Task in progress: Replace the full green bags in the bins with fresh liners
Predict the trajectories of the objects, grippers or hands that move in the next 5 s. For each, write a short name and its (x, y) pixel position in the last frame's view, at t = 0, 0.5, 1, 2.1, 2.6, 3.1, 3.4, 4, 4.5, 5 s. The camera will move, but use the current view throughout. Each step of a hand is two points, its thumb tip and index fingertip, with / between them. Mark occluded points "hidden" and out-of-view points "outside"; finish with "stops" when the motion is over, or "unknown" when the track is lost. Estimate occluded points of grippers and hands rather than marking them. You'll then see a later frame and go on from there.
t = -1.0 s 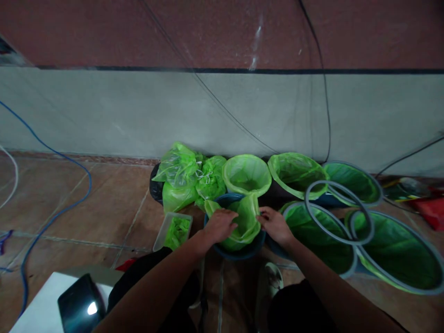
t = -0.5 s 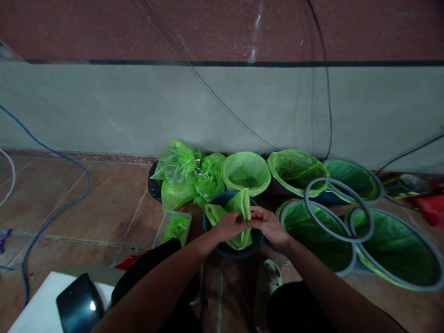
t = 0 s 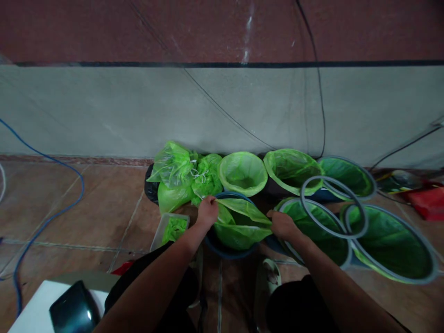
green plastic bin liner: (239, 224) (236, 233) (238, 235) (243, 240) (241, 239) (240, 238) (243, 242) (240, 238) stops
left hand: (214, 202)/(219, 202) (238, 219)/(239, 219) (210, 210)/(215, 207) (217, 210)/(219, 209) (220, 215)/(220, 216) (217, 212)/(219, 213) (227, 214)/(229, 216) (222, 207)/(227, 208) (224, 215)/(229, 214) (208, 210)/(211, 209)
right hand: (273, 224)/(266, 216) (247, 213)/(240, 214) (271, 224)/(267, 223) (246, 222)/(243, 199) (247, 212)/(248, 217) (247, 218)/(247, 197) (240, 215)/(238, 219) (243, 216)/(242, 202) (239, 211)/(239, 218) (256, 211)/(257, 217)

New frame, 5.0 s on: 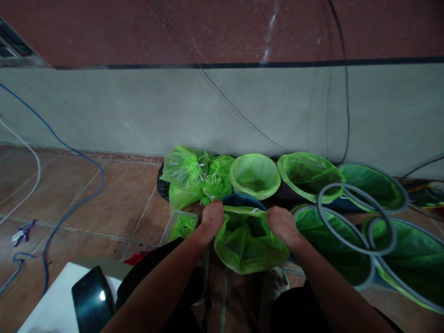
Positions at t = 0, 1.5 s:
green plastic bin liner: (248, 240) (246, 229)
left hand: (218, 210)/(220, 209) (224, 192)/(224, 195)
right hand: (267, 215)/(268, 222) (262, 201)/(262, 207)

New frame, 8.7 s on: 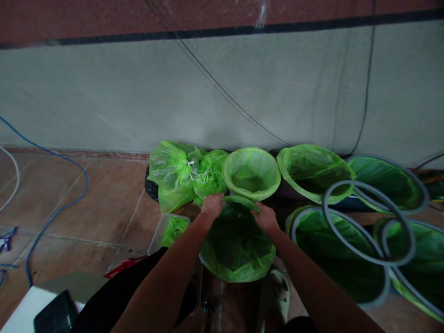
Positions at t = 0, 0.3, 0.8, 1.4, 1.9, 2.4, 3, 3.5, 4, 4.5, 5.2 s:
green plastic bin liner: (237, 240) (236, 240) (229, 246) (231, 248) (229, 249) (230, 247) (227, 233) (228, 234) (231, 239) (234, 241) (235, 241)
blue round bin: (237, 241) (236, 242) (229, 248) (231, 250) (229, 251) (230, 249) (227, 235) (228, 236) (231, 241) (234, 243) (234, 243)
left hand: (225, 204)/(223, 200) (219, 211)/(210, 191) (224, 202)/(223, 194) (218, 210)/(220, 213) (228, 198)/(226, 197) (223, 210)/(223, 192) (232, 192)/(232, 191) (232, 199)/(233, 196) (219, 198)/(220, 184) (229, 197)/(228, 201) (222, 212)/(216, 193)
right hand: (252, 211)/(251, 206) (257, 216)/(258, 218) (255, 218)/(258, 213) (248, 214)/(246, 210) (238, 202)/(236, 204) (244, 209)/(243, 211) (262, 210)/(262, 210) (250, 210)/(248, 208) (262, 235)/(263, 235) (247, 202)/(245, 201) (246, 213)/(251, 200)

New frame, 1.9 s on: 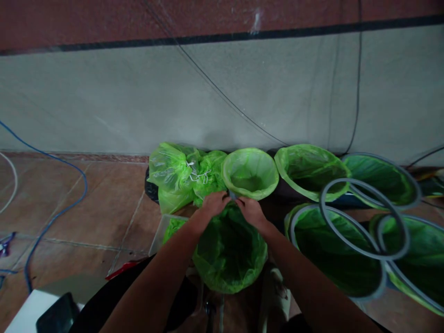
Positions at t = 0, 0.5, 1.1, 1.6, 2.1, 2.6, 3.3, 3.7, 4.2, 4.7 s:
green plastic bin liner: (230, 247) (231, 245) (228, 232) (229, 233) (232, 237) (235, 239) (235, 240) (234, 238) (230, 235) (230, 235)
blue round bin: (230, 249) (231, 247) (228, 233) (229, 235) (232, 239) (235, 241) (235, 241) (235, 240) (231, 236) (231, 237)
left hand: (228, 197)/(226, 196) (223, 208)/(223, 191) (232, 191)/(232, 190) (232, 198)/(233, 195) (219, 197)/(220, 183) (229, 196)/(227, 200) (222, 211)/(216, 193) (199, 209)/(195, 206) (209, 191)/(210, 195) (214, 199)/(217, 196)
right hand: (238, 200)/(236, 203) (244, 207)/(243, 209) (262, 208)/(262, 208) (249, 209)/(248, 206) (262, 232)/(263, 232) (247, 200)/(245, 199) (246, 212)/(251, 199) (252, 210)/(253, 212) (251, 202)/(250, 200) (243, 205)/(244, 202)

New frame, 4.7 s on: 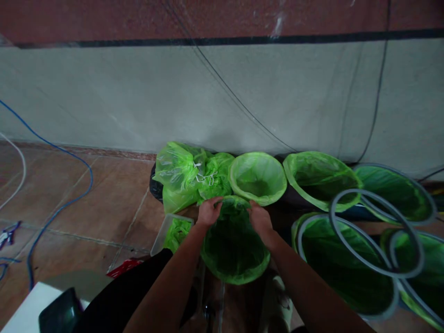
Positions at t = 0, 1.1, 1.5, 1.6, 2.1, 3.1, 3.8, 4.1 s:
grey plastic bin ring: (376, 233) (376, 233) (376, 233) (376, 233) (376, 233) (308, 210) (250, 244) (249, 243)
left hand: (220, 203)/(223, 199) (227, 203)/(227, 201) (222, 208)/(216, 189) (217, 207)/(209, 191) (215, 202)/(214, 203) (209, 201)/(216, 203) (211, 219)/(211, 212) (214, 221)/(214, 215)
right hand: (249, 210)/(250, 207) (241, 203)/(241, 203) (249, 209)/(251, 210) (255, 216)/(257, 218) (260, 216)/(260, 214) (307, 269)/(294, 261) (295, 248)/(286, 248) (295, 240)/(290, 243)

